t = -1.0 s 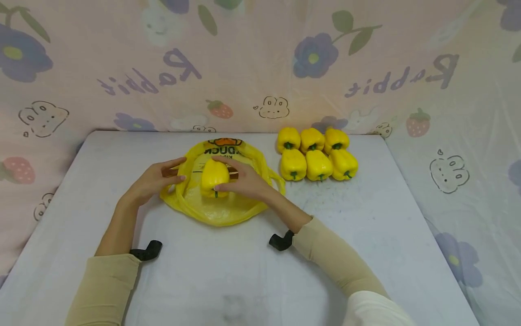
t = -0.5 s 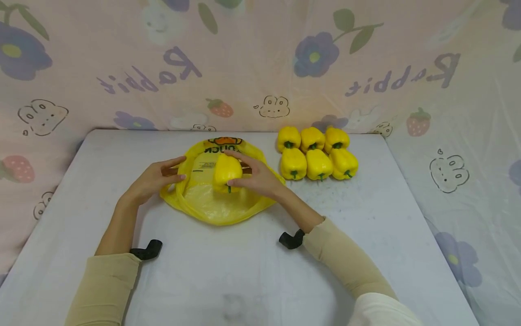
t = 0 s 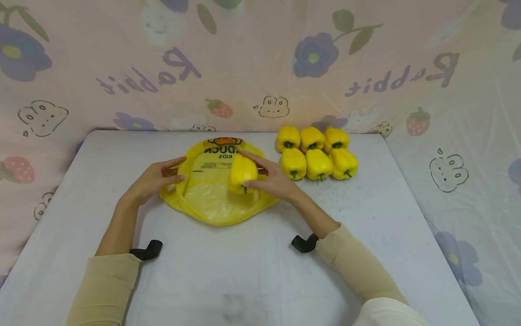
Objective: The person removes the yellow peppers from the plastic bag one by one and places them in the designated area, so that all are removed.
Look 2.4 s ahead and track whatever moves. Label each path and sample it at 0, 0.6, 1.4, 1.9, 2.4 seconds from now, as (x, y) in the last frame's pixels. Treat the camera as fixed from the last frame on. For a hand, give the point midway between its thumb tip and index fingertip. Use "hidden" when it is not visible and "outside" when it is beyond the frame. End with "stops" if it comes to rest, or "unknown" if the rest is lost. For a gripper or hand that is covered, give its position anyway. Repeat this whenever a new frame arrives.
yellow bell pepper: (243, 173) (264, 177) (292, 182) (302, 190) (306, 194)
right hand: (243, 167) (268, 171) (296, 180) (309, 187) (312, 190)

